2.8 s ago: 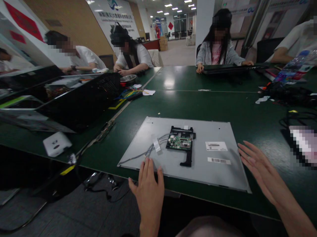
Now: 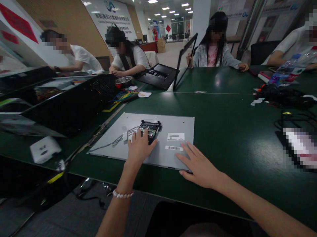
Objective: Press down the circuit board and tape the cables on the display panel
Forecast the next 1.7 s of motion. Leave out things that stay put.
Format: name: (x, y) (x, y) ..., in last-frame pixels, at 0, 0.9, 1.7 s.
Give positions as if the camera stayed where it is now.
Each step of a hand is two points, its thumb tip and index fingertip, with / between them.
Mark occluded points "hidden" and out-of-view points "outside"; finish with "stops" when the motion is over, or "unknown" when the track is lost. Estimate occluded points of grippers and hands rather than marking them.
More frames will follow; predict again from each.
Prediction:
left hand: (155, 140)/(146, 130) (155, 120)/(158, 117) (154, 120)/(157, 119)

